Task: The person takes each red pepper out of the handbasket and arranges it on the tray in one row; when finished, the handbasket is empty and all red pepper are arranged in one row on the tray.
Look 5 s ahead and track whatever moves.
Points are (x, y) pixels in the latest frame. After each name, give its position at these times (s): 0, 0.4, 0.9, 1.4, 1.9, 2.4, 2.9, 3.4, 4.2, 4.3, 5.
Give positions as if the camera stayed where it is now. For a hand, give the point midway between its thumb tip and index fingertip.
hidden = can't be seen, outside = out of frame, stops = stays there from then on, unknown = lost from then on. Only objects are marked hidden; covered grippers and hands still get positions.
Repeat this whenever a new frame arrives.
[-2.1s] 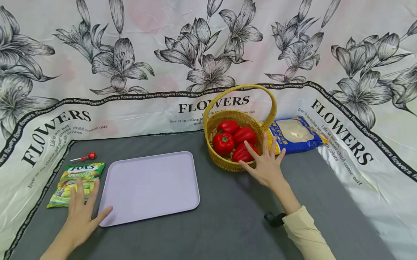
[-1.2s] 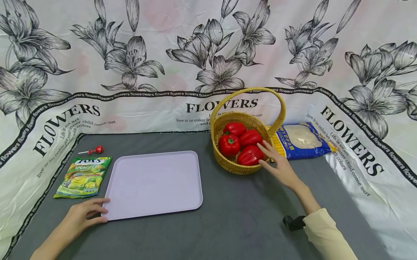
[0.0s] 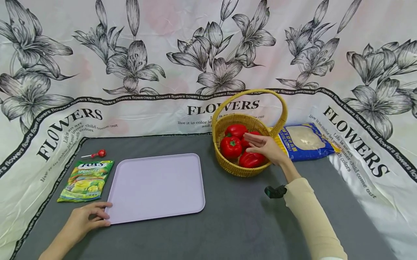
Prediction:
red bell pepper: (231, 147) (231, 147) (229, 148) (227, 147) (226, 147) (227, 146) (235, 143) (238, 145) (225, 147) (222, 147) (192, 153)
right hand: (249, 140) (246, 139) (238, 140) (234, 142) (232, 142) (231, 140) (239, 137) (242, 138) (230, 139) (228, 140) (197, 145)

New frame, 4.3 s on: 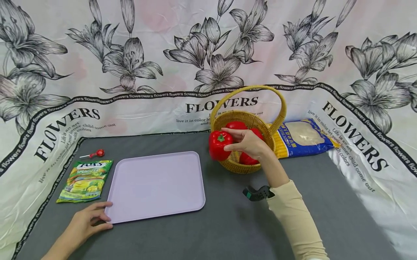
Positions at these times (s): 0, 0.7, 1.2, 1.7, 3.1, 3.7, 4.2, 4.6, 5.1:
red bell pepper: (221, 145) (191, 151) (169, 158) (154, 160) (125, 160) (121, 161) stops
right hand: (227, 137) (196, 144) (174, 151) (160, 153) (130, 153) (127, 153) (125, 155) (126, 156) (140, 158)

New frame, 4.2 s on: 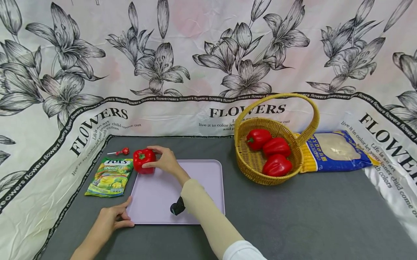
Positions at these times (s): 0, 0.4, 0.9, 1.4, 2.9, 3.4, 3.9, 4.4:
right hand: (149, 155) (150, 156) (163, 159) (188, 171) (263, 133) (263, 133) (263, 129) (259, 135)

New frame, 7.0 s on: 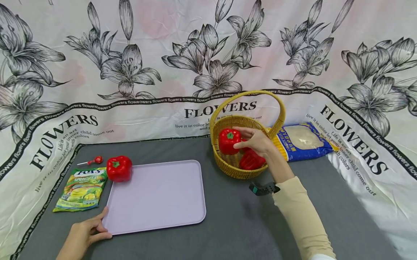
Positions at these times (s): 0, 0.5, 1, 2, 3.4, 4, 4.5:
red bell pepper: (229, 141) (221, 149) (203, 157) (177, 163) (144, 163) stops
left hand: (115, 222) (114, 233) stops
right hand: (236, 137) (228, 143) (211, 149) (184, 157) (150, 157) stops

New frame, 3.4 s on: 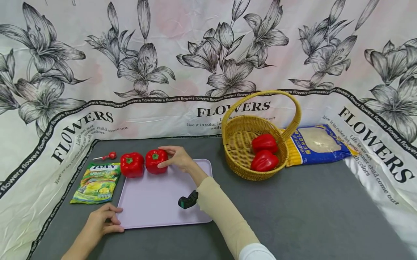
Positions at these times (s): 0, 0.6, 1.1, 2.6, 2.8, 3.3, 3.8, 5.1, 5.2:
red bell pepper: (265, 144) (265, 144) (265, 144) (265, 144) (265, 144) (265, 144) (265, 144) (241, 143) (241, 143)
right hand: (162, 155) (160, 156) (160, 156) (220, 154) (237, 151) (271, 144) (277, 137) (258, 137) (257, 136)

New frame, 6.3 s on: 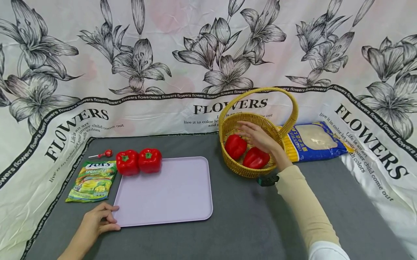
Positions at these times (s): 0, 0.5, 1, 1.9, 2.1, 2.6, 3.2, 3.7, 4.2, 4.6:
red bell pepper: (236, 147) (235, 148) (236, 147) (234, 148) (234, 148) (235, 147) (239, 144) (238, 143) (228, 150) (217, 154)
right hand: (242, 126) (240, 133) (243, 139) (239, 139) (239, 141) (240, 143) (245, 140) (244, 139) (234, 143) (222, 148)

